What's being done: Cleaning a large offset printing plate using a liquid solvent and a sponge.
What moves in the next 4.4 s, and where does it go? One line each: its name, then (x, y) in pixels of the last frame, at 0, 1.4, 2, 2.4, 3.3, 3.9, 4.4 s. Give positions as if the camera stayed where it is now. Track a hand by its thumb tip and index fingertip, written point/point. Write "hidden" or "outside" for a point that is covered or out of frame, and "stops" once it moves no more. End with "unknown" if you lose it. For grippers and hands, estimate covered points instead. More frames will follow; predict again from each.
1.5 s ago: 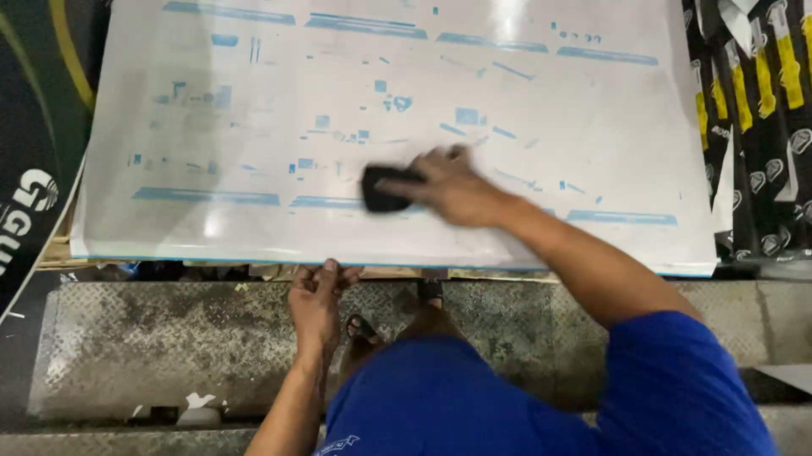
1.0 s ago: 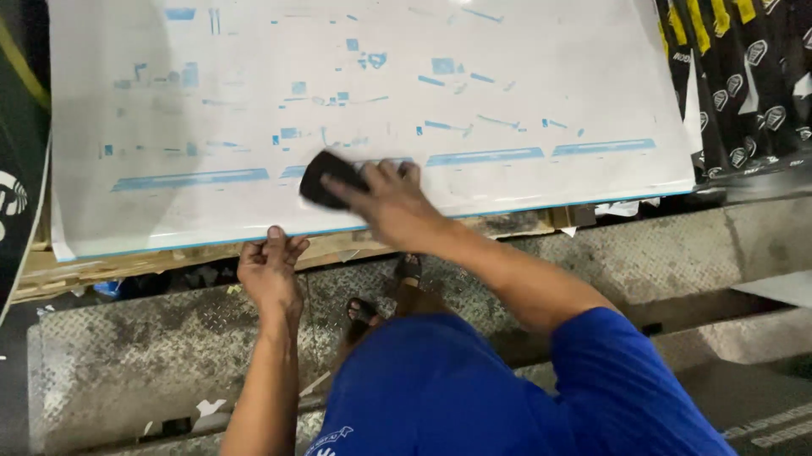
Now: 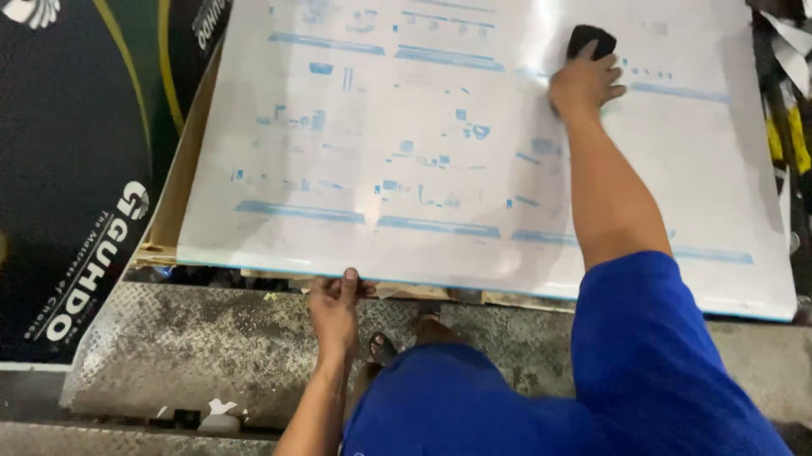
black sponge: (590, 48) hidden (531, 37) (640, 187) (693, 151) (271, 164) (372, 173)
large white printing plate with blue markings: (485, 111) (465, 53) (478, 69) (489, 142) (483, 143) (463, 156) (495, 148)
left hand: (350, 269)/(347, 272) (365, 246)/(362, 249) (361, 237)/(361, 241) (290, 234)/(296, 239) (266, 240)/(259, 237) (281, 226)/(276, 223) (265, 226)/(253, 220)

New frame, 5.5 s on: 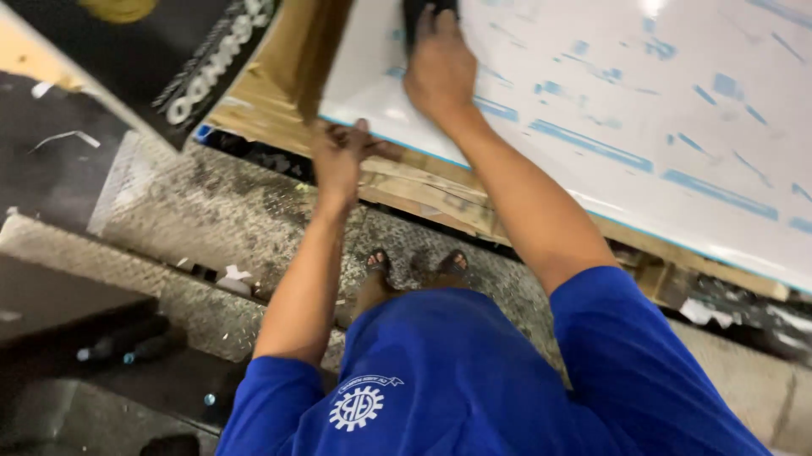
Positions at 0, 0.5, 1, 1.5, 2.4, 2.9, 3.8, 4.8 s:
black sponge: (429, 19) (560, 64) outside (426, 0) outside outside outside outside
large white printing plate with blue markings: (622, 82) (631, 83) (646, 80) (643, 69) (671, 37) (669, 10) (666, 45) outside
left hand: (360, 121)/(349, 120) (349, 127)/(341, 125) (363, 141)/(345, 128) (357, 133)/(347, 129) (370, 135)/(357, 130) (375, 127)/(364, 124) (361, 137)/(350, 130) (388, 147)/(376, 141)
right hand: (423, 63)/(433, 7) (567, 82)/(573, 81) (809, 155)/outside (422, 37)/outside outside outside outside outside

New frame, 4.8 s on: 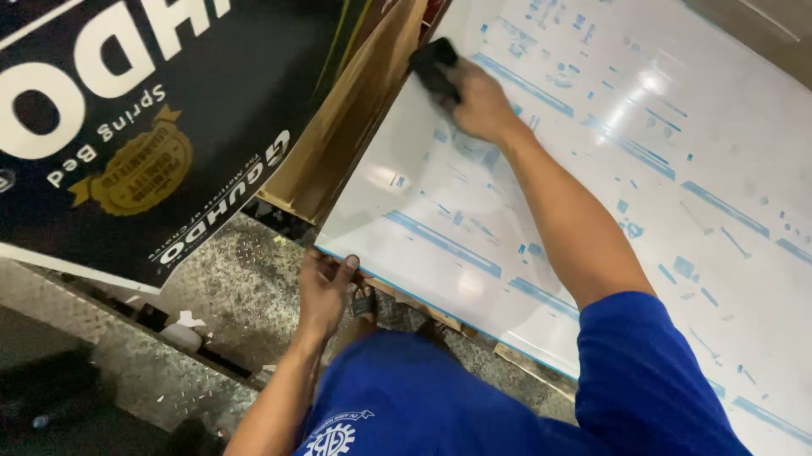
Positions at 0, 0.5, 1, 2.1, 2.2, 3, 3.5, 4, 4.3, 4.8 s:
black sponge: (435, 70) (708, 205) (718, 140) outside outside (537, 21) (799, 192) outside (652, 94) (735, 155)
large white printing plate with blue markings: (622, 203) (637, 231) (645, 229) (643, 237) (644, 228) (630, 205) (645, 218) (633, 212) (629, 212) (621, 211)
left hand: (354, 260)/(344, 249) (345, 256)/(335, 247) (353, 269)/(341, 256) (347, 271)/(341, 257) (345, 271)/(338, 260) (344, 258)/(335, 249) (347, 263)/(340, 252) (343, 260)/(334, 246) (335, 253)/(326, 237) (333, 254)/(327, 236)
right hand: (439, 105)/(433, 77) (702, 222)/(715, 212) (699, 146)/(706, 146) outside (811, 220)/outside (546, 31)/(547, 19) (779, 193)/(783, 196) (451, 17)/outside (660, 103)/(661, 98) (719, 156)/(728, 153)

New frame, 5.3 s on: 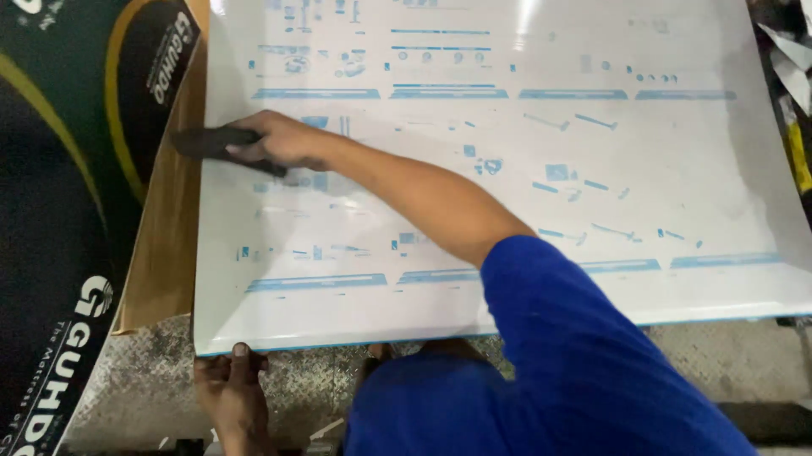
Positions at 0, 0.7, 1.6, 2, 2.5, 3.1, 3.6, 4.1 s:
black sponge: (226, 147) (554, 79) (737, 149) (537, 134) (242, 226) (757, 296) (405, 321) (348, 299)
large white printing plate with blue markings: (486, 144) (494, 141) (502, 158) (503, 158) (504, 169) (509, 233) (527, 264) (514, 216)
left hand: (241, 346)/(226, 338) (240, 342)/(221, 325) (251, 345)/(240, 335) (253, 346)/(234, 336) (253, 347)/(239, 340) (267, 358)/(251, 353) (312, 355)/(295, 347) (326, 363)/(310, 364)
right hand: (240, 145)/(229, 129) (544, 103)/(556, 91) (714, 171)/(726, 156) (523, 160)/(542, 127) (252, 232)/(247, 213) (735, 319)/(762, 294) (397, 356)/(395, 312) (355, 313)/(357, 294)

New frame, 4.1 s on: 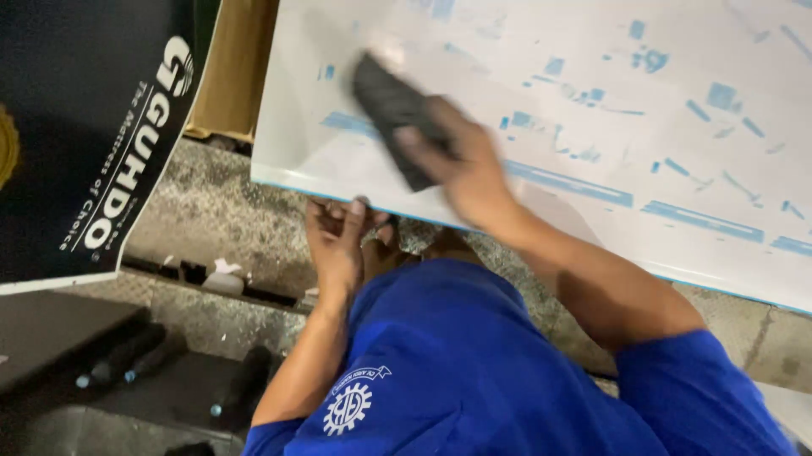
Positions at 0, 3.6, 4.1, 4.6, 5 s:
black sponge: (398, 118) outside outside outside outside
large white printing plate with blue markings: (609, 82) outside outside outside outside
left hand: (351, 203)/(335, 201) outside outside outside outside
right hand: (404, 133)/(408, 118) outside outside outside outside

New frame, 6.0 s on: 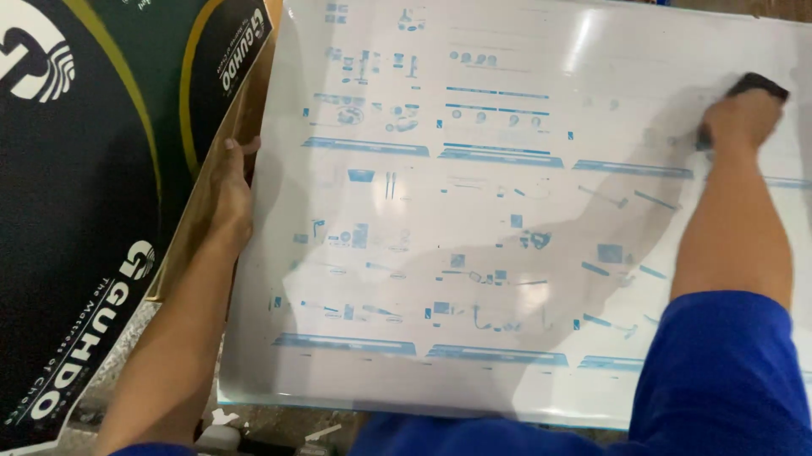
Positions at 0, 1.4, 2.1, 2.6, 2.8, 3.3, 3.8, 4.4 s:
black sponge: (750, 96) (543, 68) (578, 75) (542, 98) (357, 82) (498, 112) (610, 131) (388, 183)
large white printing plate with blue markings: (539, 212) (523, 203) (522, 203) (530, 206) (526, 200) (525, 213) (530, 209) (553, 205)
left hand: (227, 141)/(262, 140) (205, 135)/(250, 137) (197, 130)/(249, 132) (204, 129)/(254, 129) (195, 129)/(245, 129) (196, 138)/(256, 139) (204, 139)/(259, 138) (205, 128)/(238, 132)
right hand: (728, 92)/(743, 83) (535, 86)/(538, 74) (581, 84)/(584, 74) (524, 113)/(535, 107) (344, 113)/(349, 101) (506, 113)/(505, 107) (593, 150)/(605, 135) (396, 190)/(395, 170)

